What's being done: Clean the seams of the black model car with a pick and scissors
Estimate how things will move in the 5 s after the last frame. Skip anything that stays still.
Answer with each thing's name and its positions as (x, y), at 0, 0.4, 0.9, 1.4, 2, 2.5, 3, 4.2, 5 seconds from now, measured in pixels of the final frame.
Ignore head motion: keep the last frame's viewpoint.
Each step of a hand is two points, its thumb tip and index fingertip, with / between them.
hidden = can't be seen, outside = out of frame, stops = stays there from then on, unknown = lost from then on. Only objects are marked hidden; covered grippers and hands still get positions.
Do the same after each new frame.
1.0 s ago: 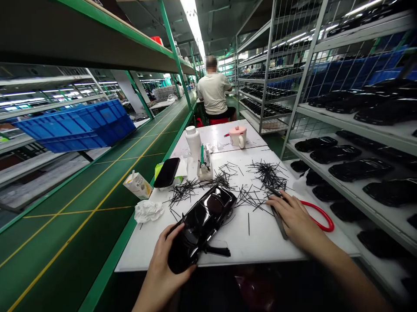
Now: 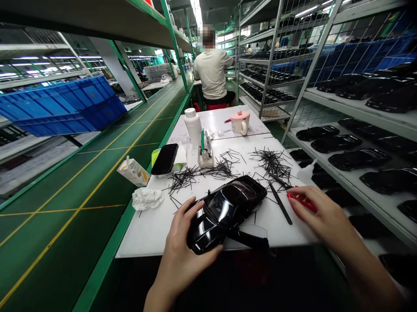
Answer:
black model car: (228, 212) (229, 212) (232, 207) (236, 203) (236, 204) (237, 205) (237, 208) (234, 201) (228, 203)
black tweezer-like pick: (280, 203) (278, 198) (285, 201) (335, 183) (304, 181) (298, 195) (292, 181) (285, 218) (280, 186)
left hand: (213, 240)/(203, 205) (221, 232)/(198, 199) (232, 222)/(201, 184) (242, 215)/(203, 173) (241, 218)/(207, 176) (244, 220)/(210, 178) (246, 225)/(213, 182) (223, 223)/(231, 208) (233, 215)/(244, 209)
right hand: (291, 201)/(286, 196) (278, 201)/(276, 199) (292, 193)/(277, 191) (306, 183)/(304, 175) (279, 191)/(278, 191) (272, 200)/(269, 195) (267, 190)/(268, 193) (258, 227)/(258, 228) (275, 192)/(288, 204)

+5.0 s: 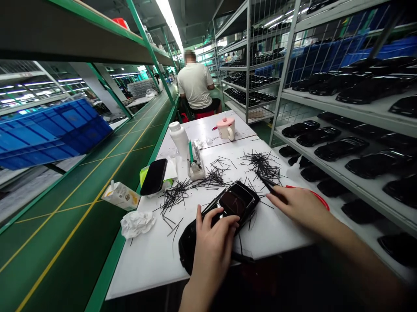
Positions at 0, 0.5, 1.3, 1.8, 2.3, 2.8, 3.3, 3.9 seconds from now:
left hand: (230, 229)/(240, 221) (228, 228)/(240, 221) (231, 229)/(230, 219) (251, 230)/(249, 220) (256, 233)/(257, 228) (256, 233)/(257, 230) (256, 233)/(257, 230) (258, 236)/(258, 234)
right hand: (269, 197)/(283, 208) (250, 179)/(248, 183) (241, 177)/(244, 180) (262, 230)/(264, 234) (262, 236)/(265, 238) stops

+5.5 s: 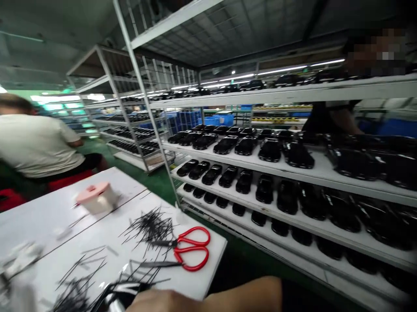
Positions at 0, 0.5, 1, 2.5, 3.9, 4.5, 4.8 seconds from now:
black model car: (117, 299) (117, 299) (117, 299) outside outside stops
red-handled scissors: (182, 247) (182, 247) (182, 247) (182, 247) (182, 247) (182, 247) (191, 262)

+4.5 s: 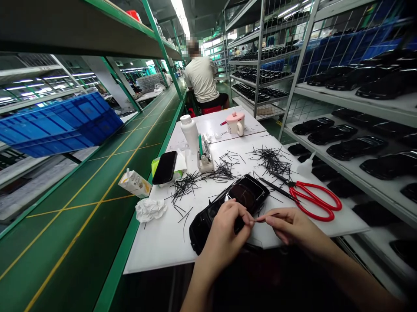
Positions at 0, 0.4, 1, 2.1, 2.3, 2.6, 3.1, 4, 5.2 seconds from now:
red-handled scissors: (306, 194) (301, 194) (331, 214) (299, 234) (299, 234) (298, 233) (318, 198) (305, 192) (305, 192)
small white glue bottle: (305, 168) (305, 168) (305, 168) (305, 168) (305, 168) (305, 168) (305, 168) (306, 167) (263, 226)
thin black strip: (255, 220) (259, 216) (247, 214) (248, 215) (248, 215) (248, 215) (248, 217) hidden (234, 225)
left hand: (248, 222)/(247, 227) (244, 219)/(241, 227) (242, 214)/(237, 222) (243, 216)/(236, 224) (243, 216)/(236, 225) (243, 217)/(236, 226) (243, 218)/(239, 226) (230, 212)/(229, 218) (231, 215)/(232, 222)
right hand: (263, 217)/(255, 224) (306, 194)/(299, 185) (331, 223)/(325, 196) (301, 244)/(290, 222) (301, 245)/(290, 223) (302, 243)/(289, 221) (319, 206)/(315, 190) (298, 169)/(297, 159) (252, 222)/(252, 229)

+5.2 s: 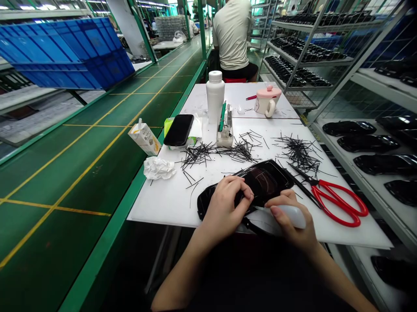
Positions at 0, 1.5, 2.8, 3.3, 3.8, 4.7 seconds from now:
black tweezer-like pick: (303, 188) (303, 188) (327, 180) (334, 201) (325, 199) (298, 217)
small white glue bottle: (287, 215) (370, 192) (335, 168) stops
thin black strip: (251, 205) hidden hidden (276, 198) (274, 198) (259, 210)
left hand: (249, 195)/(250, 202) (249, 194)/(249, 201) (264, 197)/(265, 203) (264, 198)/(266, 200) (264, 200)/(266, 202) (194, 174)/(188, 176)
right hand: (271, 207)/(267, 213) (341, 178)/(348, 159) (318, 191)/(314, 174) (300, 198)/(301, 200) (296, 195)/(295, 199) (271, 212)/(275, 217)

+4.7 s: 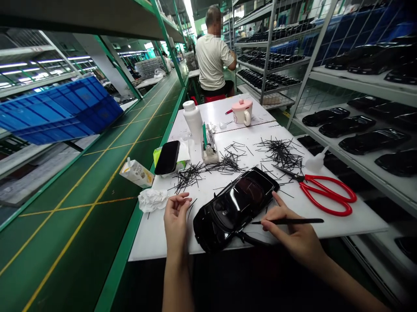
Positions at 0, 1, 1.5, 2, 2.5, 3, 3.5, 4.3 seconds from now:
black tweezer-like pick: (290, 221) (286, 220) (287, 218) (268, 212) (282, 205) (298, 194) (280, 192) (280, 192)
thin black strip: hidden hidden hidden hidden hidden hidden (241, 153) (235, 127)
left hand: (186, 200)/(181, 203) (195, 200)/(192, 200) (196, 200)/(193, 200) (207, 202)/(208, 202) (207, 203)/(209, 202) (206, 202)/(209, 203) (203, 203)/(207, 205) (203, 204)/(206, 206)
right hand: (264, 222)/(269, 226) (259, 222)/(260, 221) (261, 219)/(261, 220) (253, 216)/(254, 221) (261, 212)/(262, 216) (278, 196)/(282, 203) (238, 156)/(243, 157) (247, 107)/(252, 113)

